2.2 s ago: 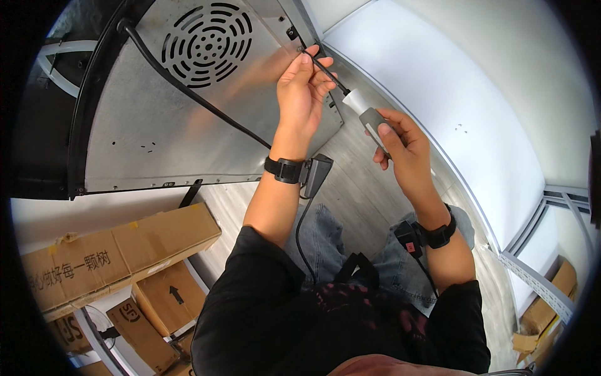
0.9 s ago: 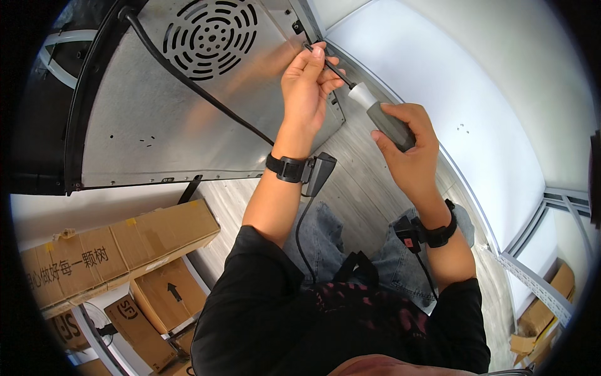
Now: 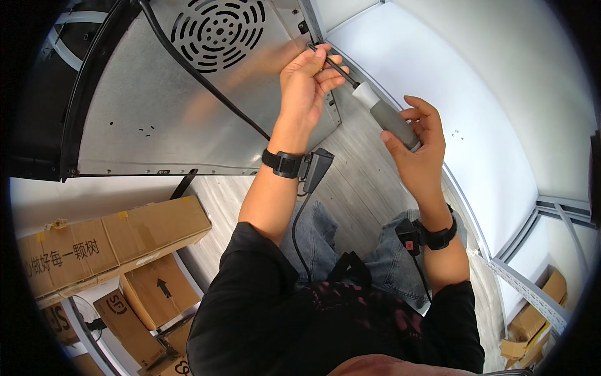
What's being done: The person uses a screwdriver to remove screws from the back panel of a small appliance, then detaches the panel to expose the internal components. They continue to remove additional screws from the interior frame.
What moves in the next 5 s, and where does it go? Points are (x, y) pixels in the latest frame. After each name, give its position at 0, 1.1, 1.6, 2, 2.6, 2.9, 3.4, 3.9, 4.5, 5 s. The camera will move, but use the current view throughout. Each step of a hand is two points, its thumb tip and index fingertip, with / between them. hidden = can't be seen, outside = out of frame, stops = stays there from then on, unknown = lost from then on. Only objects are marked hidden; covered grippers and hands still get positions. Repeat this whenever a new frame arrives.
grey-handled screwdriver: (367, 96) (383, 107) (426, 130) (479, 130) (464, 117) (407, 102) (269, 181) (170, 215) (173, 219) (178, 222)
small metal screw: (310, 45) (317, 41) (393, 87) hidden hidden hidden hidden hidden hidden hidden
left hand: (319, 48)/(331, 49) (318, 47)/(341, 44) (390, 83)/(396, 83) (414, 119)/(416, 120) (422, 127)/(423, 123) (360, 71)/(378, 70) (181, 155)/(206, 137) (129, 166)/(141, 151) stops
right hand: (385, 133)/(403, 101) (397, 144)/(404, 118) (437, 156)/(444, 143) (481, 153)/(485, 147) (470, 143)/(474, 135) (428, 132)/(427, 114) (316, 206)/(319, 166) (190, 260)/(203, 231) (197, 263)/(209, 238) (204, 263)/(214, 237)

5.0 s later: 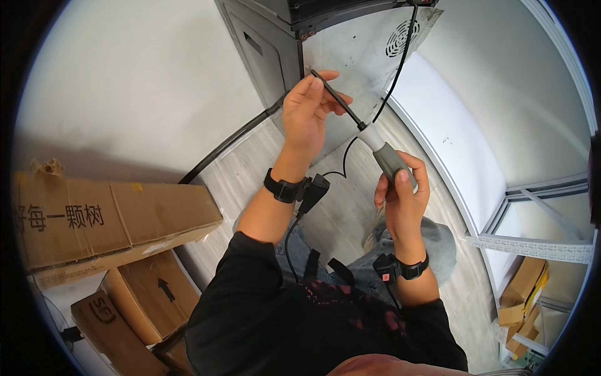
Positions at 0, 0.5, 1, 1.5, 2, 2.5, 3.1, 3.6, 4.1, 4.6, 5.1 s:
grey-handled screwdriver: (371, 137) (370, 136) (368, 135) (367, 137) (364, 138) (361, 141) (359, 146) (361, 142) (363, 140) (356, 143) (356, 145)
left hand: (313, 80)/(334, 74) (312, 78)/(332, 72) (323, 77)/(334, 66) (323, 77)/(331, 66) (324, 79)/(329, 68) (322, 80)/(330, 71) (319, 80)/(329, 71) (315, 79)/(326, 71) (318, 79)/(327, 71) (317, 78)/(326, 71) (300, 73)/(325, 69)
right hand: (401, 169)/(396, 155) (406, 167)/(395, 154) (393, 176)/(411, 148) (382, 177)/(405, 146) (388, 175)/(394, 148) (375, 185)/(379, 148) (379, 176)/(376, 149) (390, 166)/(376, 148) (373, 181)/(385, 145) (360, 180)/(370, 145) (357, 178)/(366, 150)

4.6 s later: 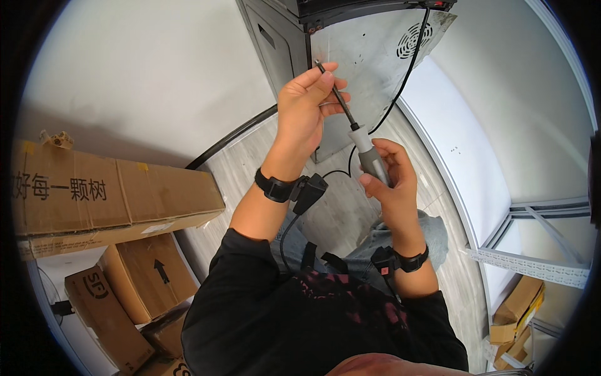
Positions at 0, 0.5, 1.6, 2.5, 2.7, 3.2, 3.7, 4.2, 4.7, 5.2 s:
grey-handled screwdriver: (361, 139) (360, 141) (476, 166) (467, 171) (464, 146) (394, 145) (363, 151) (361, 149) (358, 152) (353, 154)
small metal screw: (316, 61) (316, 61) hidden (449, 148) stops
left hand: (326, 72)/(336, 66) (309, 66)/(335, 65) (449, 125)/(449, 127) (440, 148)/(441, 145) (437, 132)/(439, 131) (335, 111)/(356, 110) (319, 97)/(336, 94) (320, 98)/(336, 98) (325, 99)/(336, 97) (325, 99)/(335, 94)
right hand: (361, 176)/(374, 143) (359, 174)/(371, 148) (485, 178)/(481, 170) (472, 182)/(470, 176) (475, 161)/(470, 150) (417, 169)/(412, 138) (380, 173)/(377, 161) (380, 171)/(377, 160) (373, 180)/(370, 166) (368, 181)/(364, 165)

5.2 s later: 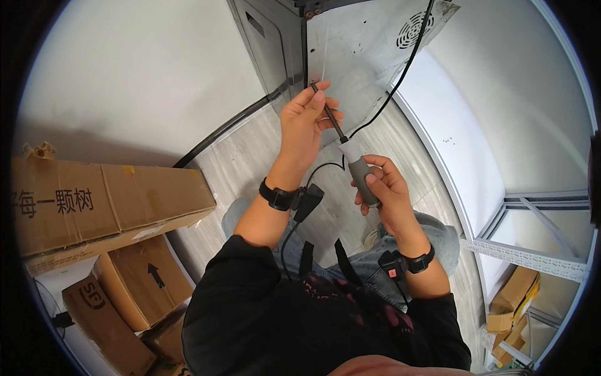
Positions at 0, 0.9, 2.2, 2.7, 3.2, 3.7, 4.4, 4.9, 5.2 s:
grey-handled screwdriver: (350, 150) (349, 151) (472, 145) (451, 176) (454, 158) (417, 128) (350, 157) (352, 156) (353, 153)
small metal screw: (312, 82) (312, 81) (445, 114) (433, 137) hidden hidden hidden hidden hidden
left hand: (320, 91)/(330, 85) (319, 90)/(329, 82) (445, 111)/(445, 115) (433, 136)/(433, 135) (429, 136)/(431, 132) (362, 116)/(377, 116) (311, 112)/(324, 104) stops
right hand: (367, 179)/(362, 161) (363, 180)/(357, 158) (481, 158)/(478, 150) (457, 187)/(455, 183) (462, 170)/(460, 165) (438, 136)/(427, 127) (372, 172)/(358, 167) (377, 168)/(360, 166) (367, 173)/(363, 162)

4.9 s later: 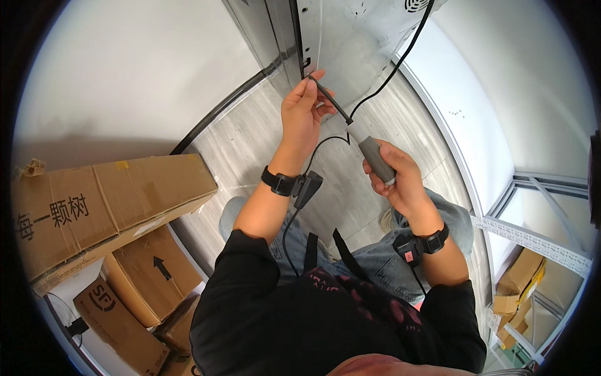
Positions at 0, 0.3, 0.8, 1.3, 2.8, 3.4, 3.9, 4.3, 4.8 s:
grey-handled screwdriver: (357, 132) (358, 129) (351, 133) (352, 131) (348, 136) (351, 133) (353, 144) (451, 142) (464, 141)
small metal screw: (309, 76) (308, 76) (308, 75) (306, 75) (307, 75) (309, 76) (307, 79) (398, 95) (450, 109)
left hand: (310, 81)/(323, 73) (309, 81)/(323, 74) (319, 85)/(325, 76) (317, 81)/(322, 74) (317, 84)/(320, 74) (306, 74)/(320, 74) (307, 83)/(320, 76) (382, 89)/(394, 91) (447, 106)/(447, 110)
right hand: (385, 146)/(366, 143) (374, 151)/(369, 139) (367, 155)/(361, 142) (373, 164)/(364, 138) (361, 163)/(355, 141) (351, 169)/(361, 137) (359, 175)/(362, 147) (469, 169)/(458, 142) (472, 155)/(466, 144)

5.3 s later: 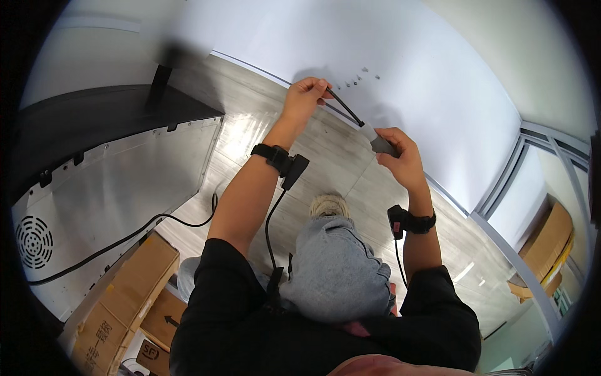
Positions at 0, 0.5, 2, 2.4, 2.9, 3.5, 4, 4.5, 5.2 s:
grey-handled screwdriver: (367, 131) (380, 128) (162, 174) (173, 161) (172, 159) (176, 156) (187, 152) (182, 155) (181, 159)
left hand: (324, 79)/(329, 87) (331, 85)/(333, 79) (128, 132)/(139, 125) (133, 129)/(141, 112) (130, 130)/(136, 116) (133, 126)/(145, 117) stops
right hand: (381, 157)/(377, 134) (388, 155)/(386, 131) (179, 230)/(163, 184) (186, 192)/(186, 168) (184, 183)/(188, 161) (189, 182)/(193, 157) (204, 177)/(214, 148) (194, 179)/(208, 155) (188, 183)/(201, 162)

